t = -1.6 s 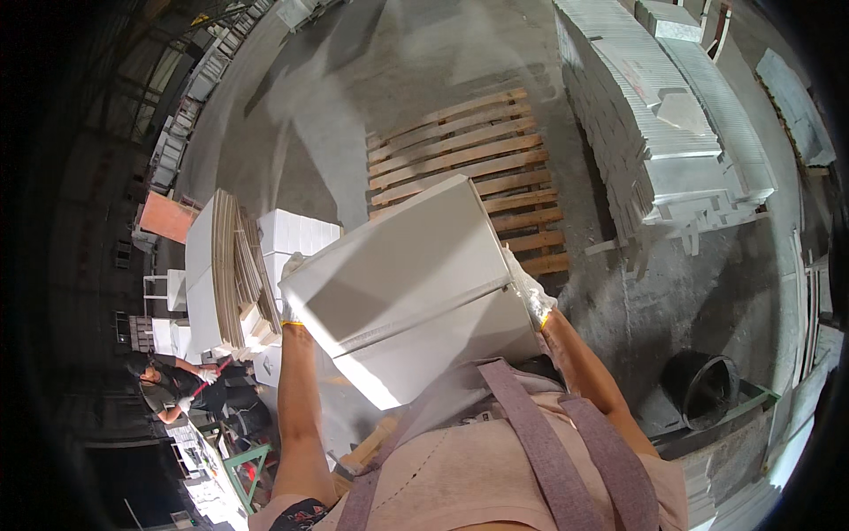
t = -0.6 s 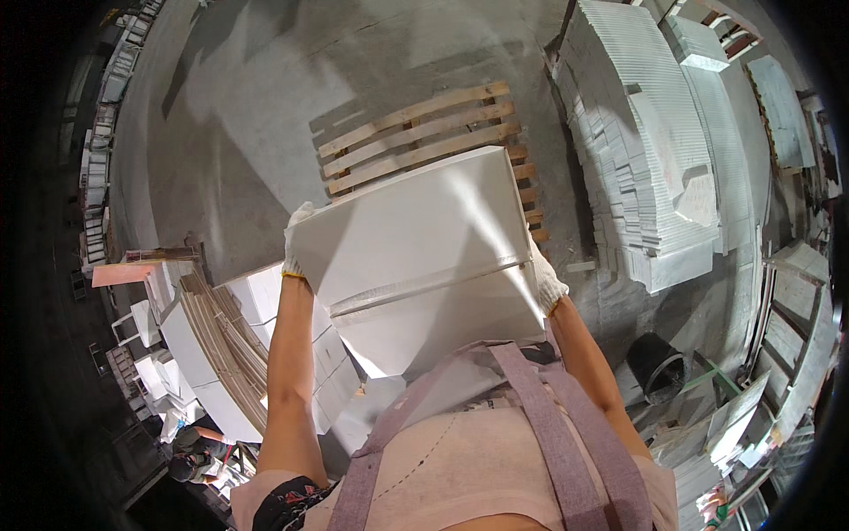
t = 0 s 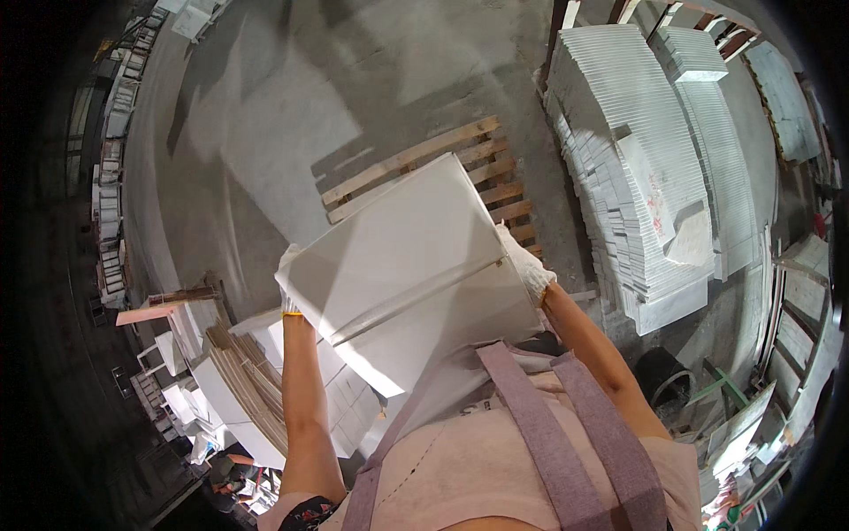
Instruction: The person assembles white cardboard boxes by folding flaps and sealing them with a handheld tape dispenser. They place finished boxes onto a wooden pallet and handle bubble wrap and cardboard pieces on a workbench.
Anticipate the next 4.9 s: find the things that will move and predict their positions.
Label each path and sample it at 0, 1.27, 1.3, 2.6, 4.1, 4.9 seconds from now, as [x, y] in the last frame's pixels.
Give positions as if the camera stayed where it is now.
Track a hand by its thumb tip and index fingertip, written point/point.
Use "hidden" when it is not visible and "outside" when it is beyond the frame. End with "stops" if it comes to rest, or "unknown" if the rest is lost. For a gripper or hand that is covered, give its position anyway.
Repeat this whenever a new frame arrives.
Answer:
sealed white cardboard box: [411, 279] [363, 189] [364, 187] [485, 129] [473, 158] [472, 166]
left hand: [304, 248]/[303, 259] [277, 187]/[290, 181] [277, 186]/[291, 179] [394, 120]/[411, 117] [422, 195]/[431, 191] [416, 147]/[427, 146]
right hand: [497, 227]/[478, 239] [424, 125]/[426, 143] [423, 123]/[426, 140] [530, 89]/[527, 108] [484, 106]/[487, 117] [519, 155]/[518, 166]

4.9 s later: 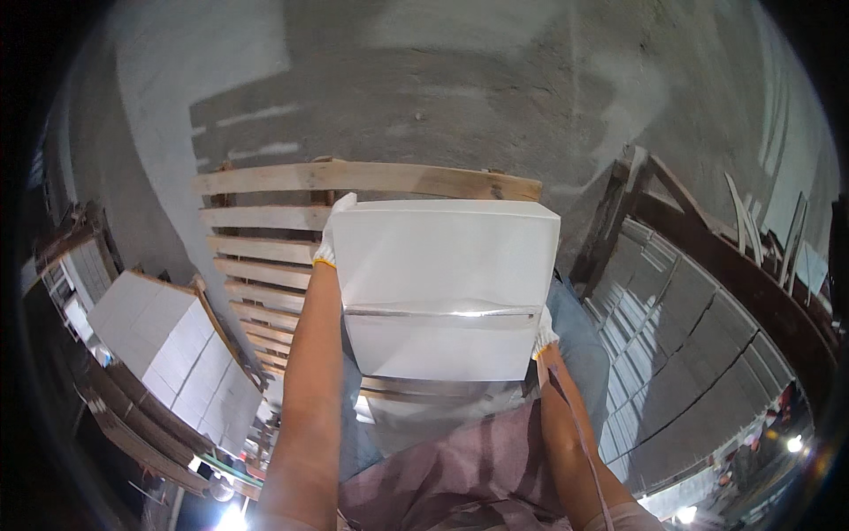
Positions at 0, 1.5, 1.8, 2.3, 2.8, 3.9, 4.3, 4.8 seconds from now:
sealed white cardboard box: [444, 292] [442, 252] [448, 252] [448, 250] [452, 252] [457, 243] [461, 241] [452, 237]
left hand: [350, 194]/[373, 201] [375, 157]/[387, 169] [377, 159]/[390, 169] [375, 156]/[389, 161] [373, 164]/[386, 171] [390, 238]/[364, 233] [405, 254]/[364, 236] [445, 271]/[444, 273]
right hand: [531, 294]/[516, 295] [520, 259]/[504, 258] [523, 261]/[511, 260] [536, 251]/[529, 249] [547, 261]/[537, 259] [545, 249]/[541, 256] [552, 249]/[544, 251] [452, 264]/[454, 266]

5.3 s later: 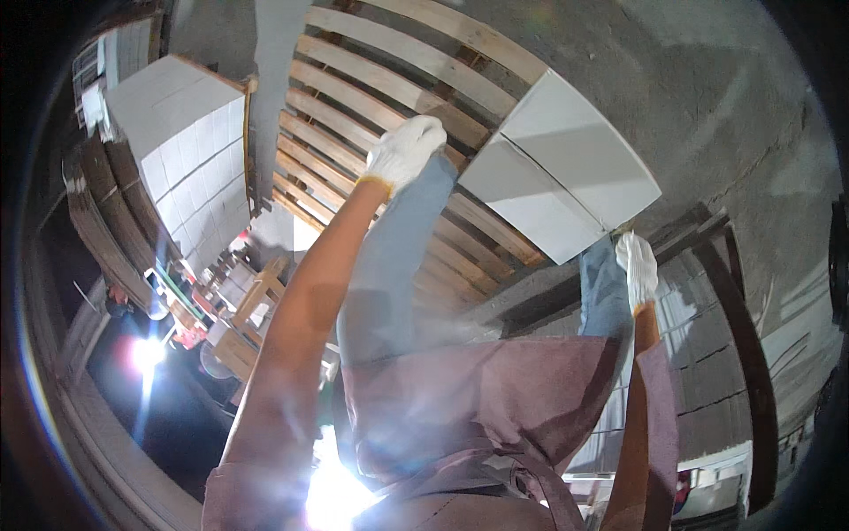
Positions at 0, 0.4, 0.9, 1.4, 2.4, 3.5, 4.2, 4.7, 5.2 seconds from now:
left hand: [439, 135]/[435, 141] [388, 310]/[366, 278] [393, 303]/[382, 284] [393, 296]/[387, 286] [358, 277]/[358, 268] [430, 462]/[427, 444] [340, 425]/[349, 414] [341, 460]/[351, 462] [301, 458]/[315, 450]
right hand: [633, 239]/[625, 238] [624, 388]/[636, 372] [579, 369]/[604, 357] [584, 358]/[606, 355] [280, 48]/[300, 44] [652, 441]/[661, 400] [273, 410]/[279, 389] [246, 396]/[255, 386] [190, 347]/[200, 337]

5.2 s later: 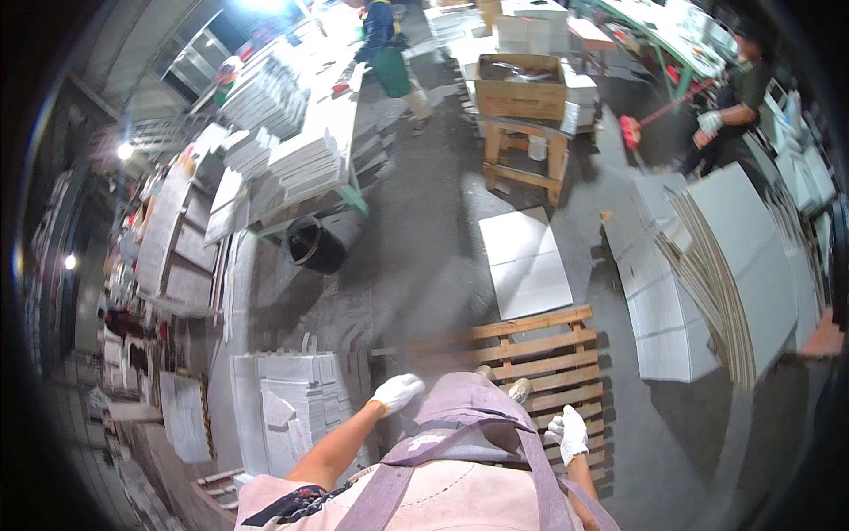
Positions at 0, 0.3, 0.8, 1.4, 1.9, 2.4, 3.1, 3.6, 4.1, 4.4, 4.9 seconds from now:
foldable white cardboard box: [524, 262] [524, 262] [524, 262] [524, 262] [524, 262] [524, 262] [520, 265] [477, 233] [411, 162] [376, 124] [329, 116]
left hand: [420, 388]/[418, 390] [389, 435]/[388, 433] [431, 276]/[434, 280] [493, 276]/[489, 279] [490, 258]/[487, 259] [500, 275]/[496, 278] [499, 273]/[496, 280] [447, 199]/[443, 206] [371, 114]/[370, 121] [347, 83]/[338, 86] [308, 82]/[300, 85]
right hand: [566, 411]/[562, 407] [543, 346]/[537, 349] [525, 327]/[519, 326] [568, 288]/[560, 300] [562, 267]/[558, 273] [554, 276]/[561, 277] [563, 273]/[575, 278] [524, 237]/[530, 246] [467, 158]/[465, 163] [427, 119]/[434, 127] [366, 102]/[369, 109]

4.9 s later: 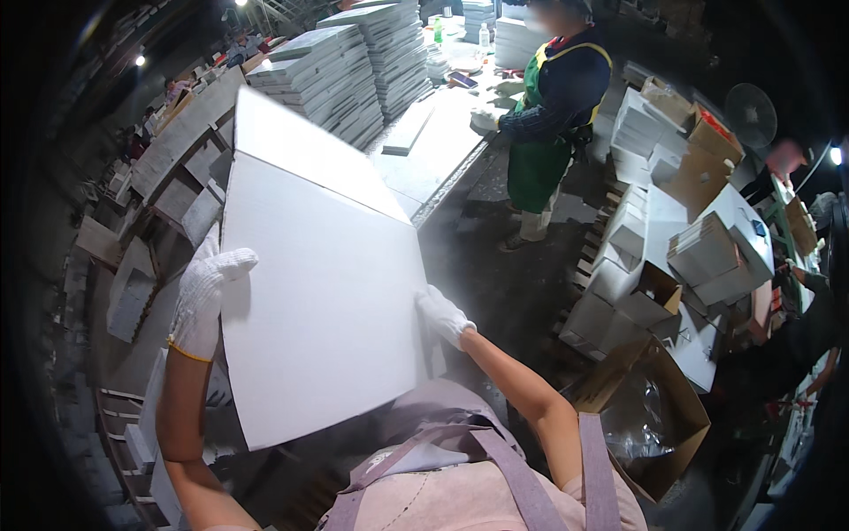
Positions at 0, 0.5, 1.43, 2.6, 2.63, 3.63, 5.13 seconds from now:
foldable white cardboard box: [325, 279] [319, 195] [324, 142] [320, 154] [320, 153] [340, 129] [368, 115]
red handheld tape dispenser: hidden hidden [509, 74] [525, 74] [524, 72] [433, 141] [436, 128]
left hand: [242, 257]/[243, 222] [268, 208]/[265, 179] [275, 177]/[231, 198] [273, 173]/[241, 196] [273, 173]/[241, 196] [322, 125]/[290, 131] [270, 142]/[258, 151]
right hand: [418, 296]/[422, 295] [427, 233]/[427, 238] [504, 65]/[510, 62] [528, 68]/[528, 67] [526, 66]/[527, 63] [436, 137]/[432, 132] [408, 77]/[413, 77]

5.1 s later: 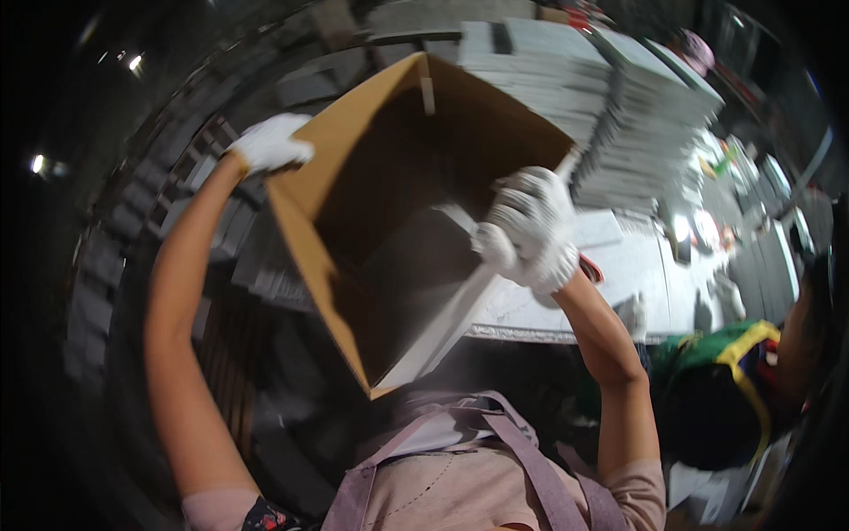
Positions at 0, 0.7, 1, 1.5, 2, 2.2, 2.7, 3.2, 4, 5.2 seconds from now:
foldable white cardboard box: [411, 219] [422, 233] [407, 229] [416, 225] [413, 236] [413, 235] [390, 222] [397, 216] [407, 203] [419, 233]
left hand: [309, 155]/[308, 149] [317, 185]/[319, 183] [291, 178]/[303, 154] [388, 175]/[384, 160] [402, 158]/[390, 142] [394, 146]/[387, 135] [327, 190]/[327, 192] [340, 237]/[352, 213] [292, 282]/[294, 271] [371, 259]/[378, 229]
right hand: [474, 235]/[493, 236] [392, 205]/[396, 191] [395, 210]/[398, 192] [512, 129]/[501, 108] [445, 247]/[438, 214] [465, 240]/[461, 208] [405, 236]/[400, 206] [375, 205]/[409, 208] [523, 162]/[527, 170] [541, 167]/[536, 172]

